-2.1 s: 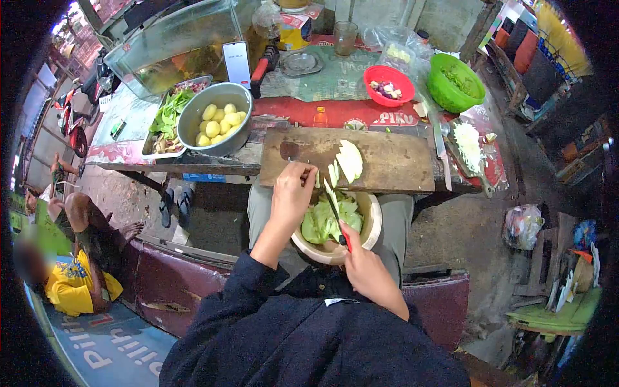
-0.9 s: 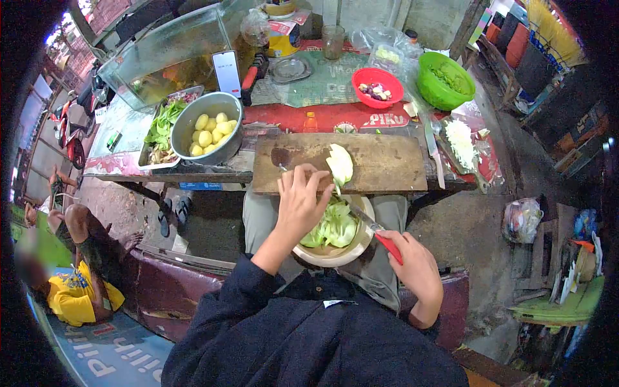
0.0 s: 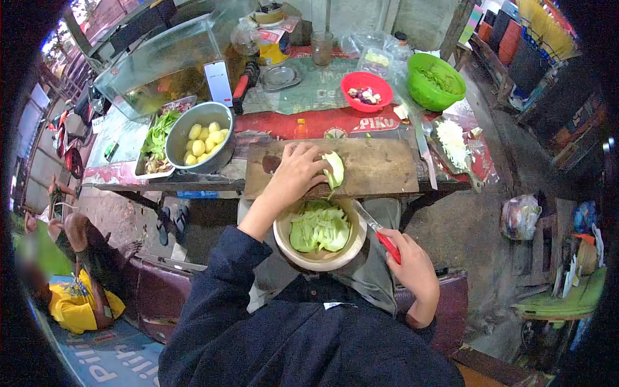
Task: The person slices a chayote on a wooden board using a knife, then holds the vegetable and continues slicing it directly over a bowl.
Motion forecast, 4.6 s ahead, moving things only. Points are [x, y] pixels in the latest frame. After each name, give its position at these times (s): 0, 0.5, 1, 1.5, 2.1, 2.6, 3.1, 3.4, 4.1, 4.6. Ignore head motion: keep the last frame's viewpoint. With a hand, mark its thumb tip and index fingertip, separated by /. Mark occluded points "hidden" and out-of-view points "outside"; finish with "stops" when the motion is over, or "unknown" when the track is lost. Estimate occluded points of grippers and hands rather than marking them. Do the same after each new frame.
red-handled knife: [376, 229] [351, 237] [362, 235] [363, 234] [359, 211] [332, 199] [324, 196] [327, 195] [339, 196] [319, 196]
green-edged chayote slice: [333, 171] [333, 173] [329, 166] [329, 165] [314, 179] [304, 179] stops
left hand: [325, 179]/[328, 167] [328, 169]/[332, 164] [325, 171]/[339, 161] [325, 169]/[335, 159] [300, 186]/[311, 172] [285, 187]/[289, 171] [293, 188]/[291, 176] [293, 188]/[290, 176] [305, 170]/[299, 154] [303, 177]/[303, 168]
right hand: [389, 255]/[385, 231] [371, 259]/[358, 237] [377, 255]/[369, 233] [378, 254]/[370, 232] [364, 232]/[363, 207] [332, 221]/[337, 197] [325, 219]/[329, 193] [328, 218]/[331, 192] [343, 218]/[346, 194] [325, 220]/[324, 195]

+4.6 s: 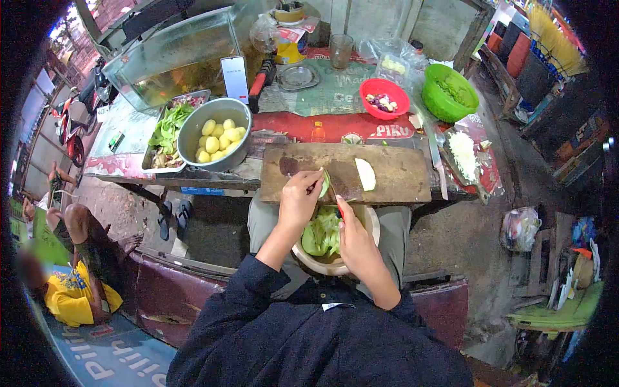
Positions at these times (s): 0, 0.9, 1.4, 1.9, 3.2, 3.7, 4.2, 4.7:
red-handled knife: [338, 201] [339, 196] [329, 195] [334, 202] [325, 196] [336, 207] [323, 205] [325, 215]
left hand: [321, 181]/[321, 172] [321, 181]/[320, 173] [321, 183]/[321, 175] [321, 179]/[317, 178] [320, 179]/[314, 182] [317, 183]/[313, 183] stops
right hand: [342, 225]/[342, 200] [346, 224]/[348, 198] [336, 223]/[336, 193] [339, 231]/[342, 200] [329, 230]/[332, 195] [337, 238]/[343, 206] [325, 246]/[331, 209] [328, 249]/[333, 218]

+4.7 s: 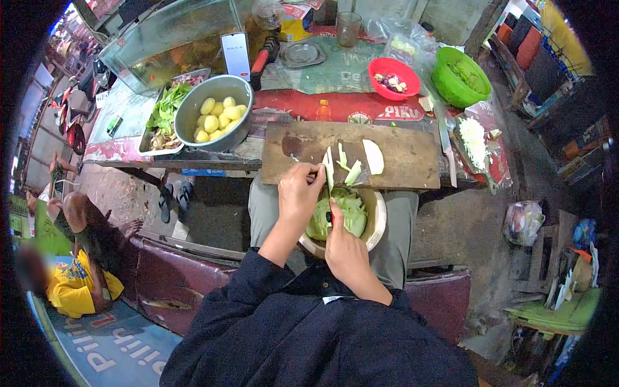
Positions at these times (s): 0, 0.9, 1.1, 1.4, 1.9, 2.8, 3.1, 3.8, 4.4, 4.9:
red-handled knife: [330, 198] [324, 190] [326, 199] [365, 206] [369, 200] [406, 215] [416, 219] [367, 190] [361, 184] [356, 180]
green-edged chayote slice: [325, 176] [322, 178] [322, 178] [338, 170] [345, 185] hidden hidden hidden hidden hidden
pale chayote slice: [373, 157] [373, 157] [373, 157] [373, 157] [373, 157] [374, 157] [375, 152] [346, 165] stops
left hand: [321, 169]/[315, 168] [321, 177]/[318, 173] [319, 175]/[316, 171] [316, 158]/[318, 153] [335, 164]/[343, 164] [376, 174]/[366, 143] [380, 163]/[373, 134] [348, 178]/[345, 159] [345, 162]/[342, 156] [345, 164]/[344, 157]
right hand: [332, 235]/[338, 202] [323, 222]/[333, 188] [327, 236]/[334, 202] [365, 241]/[367, 209] [378, 222]/[372, 193] [417, 241]/[416, 217] [422, 243]/[423, 220] [371, 211]/[373, 184] [367, 208]/[366, 180] [358, 206]/[363, 176]

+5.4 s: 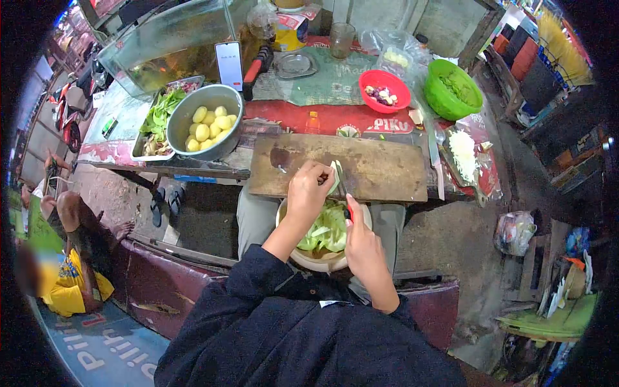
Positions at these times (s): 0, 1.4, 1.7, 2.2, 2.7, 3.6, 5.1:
red-handled knife: [346, 198] [341, 202] [337, 200] [345, 206] [333, 196] [333, 209] [354, 228]
pale chayote slice: [333, 178] [331, 183] [328, 181] [328, 184] [325, 184] [320, 191] hidden
left hand: [332, 174]/[328, 172] [329, 174]/[324, 174] [329, 173]/[323, 173] [325, 177]/[319, 177] [326, 184]/[318, 185] [321, 189]/[314, 190] [337, 240]/[345, 222]
right hand: [348, 223]/[355, 194] [342, 228]/[350, 203] [336, 228]/[343, 202] [344, 231]/[352, 207] [331, 222]/[339, 195] [333, 238]/[341, 211] [370, 243]/[363, 224]

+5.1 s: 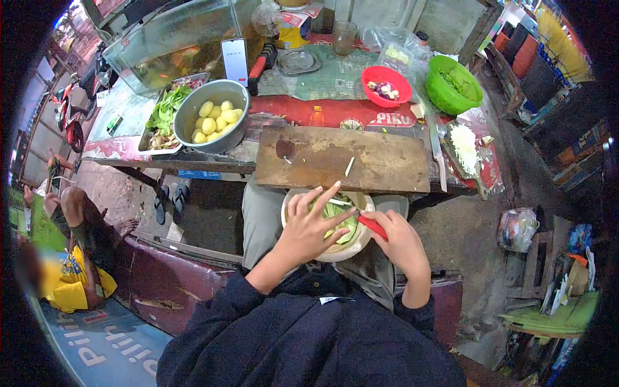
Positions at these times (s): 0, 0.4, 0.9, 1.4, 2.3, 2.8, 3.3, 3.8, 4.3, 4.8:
red-handled knife: [359, 217] [385, 176] [394, 212] [381, 215] [386, 209] [376, 210] [374, 200] [371, 224] [362, 229] [441, 217]
whole green chayote: hidden hidden hidden hidden [322, 216] [327, 200] [341, 190] [317, 188] [311, 199] [305, 199]
left hand: [342, 228]/[349, 210] [306, 221]/[302, 211] [309, 229]/[309, 228] [315, 227]/[327, 213] [316, 209]/[322, 195] [312, 185]/[327, 188] [317, 180]/[330, 174] [296, 159]/[322, 159] [297, 174]/[322, 168] [295, 178]/[318, 168]
right hand: [374, 232]/[368, 213] [393, 198]/[393, 181] [397, 223]/[396, 205] [385, 228]/[381, 210] [393, 229]/[391, 213] [383, 230]/[380, 214] [377, 226]/[376, 209] [363, 227]/[355, 215] [345, 226]/[342, 221] [428, 203]/[432, 205]

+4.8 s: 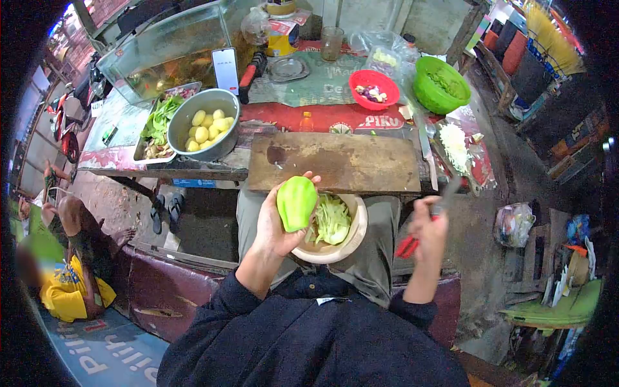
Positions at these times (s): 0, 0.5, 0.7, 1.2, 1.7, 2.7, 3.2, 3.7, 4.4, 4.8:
red-handled knife: [431, 215] [418, 216] [332, 236] [323, 230] [319, 229] [325, 231] [326, 231] [324, 229] [324, 237] [332, 250]
whole green chayote: [296, 202] [306, 197] [303, 192] [296, 189] [295, 188] [287, 188] [287, 188] [289, 190] stops
left hand: [285, 182]/[307, 172] [289, 174]/[314, 165] [279, 173]/[305, 159] [269, 172]/[293, 155] [265, 172]/[294, 156] [255, 176]/[277, 157] [256, 176]/[278, 157] [255, 178]/[280, 159] [260, 178]/[285, 160] [264, 176]/[290, 162]
right hand: [418, 201]/[422, 203] [401, 214]/[398, 213] [333, 242]/[335, 207] [325, 236]/[322, 202] [321, 236]/[316, 206] [330, 232]/[325, 230] [331, 232]/[327, 232] [329, 231]/[325, 231] [328, 234]/[327, 243] [330, 230]/[318, 243]

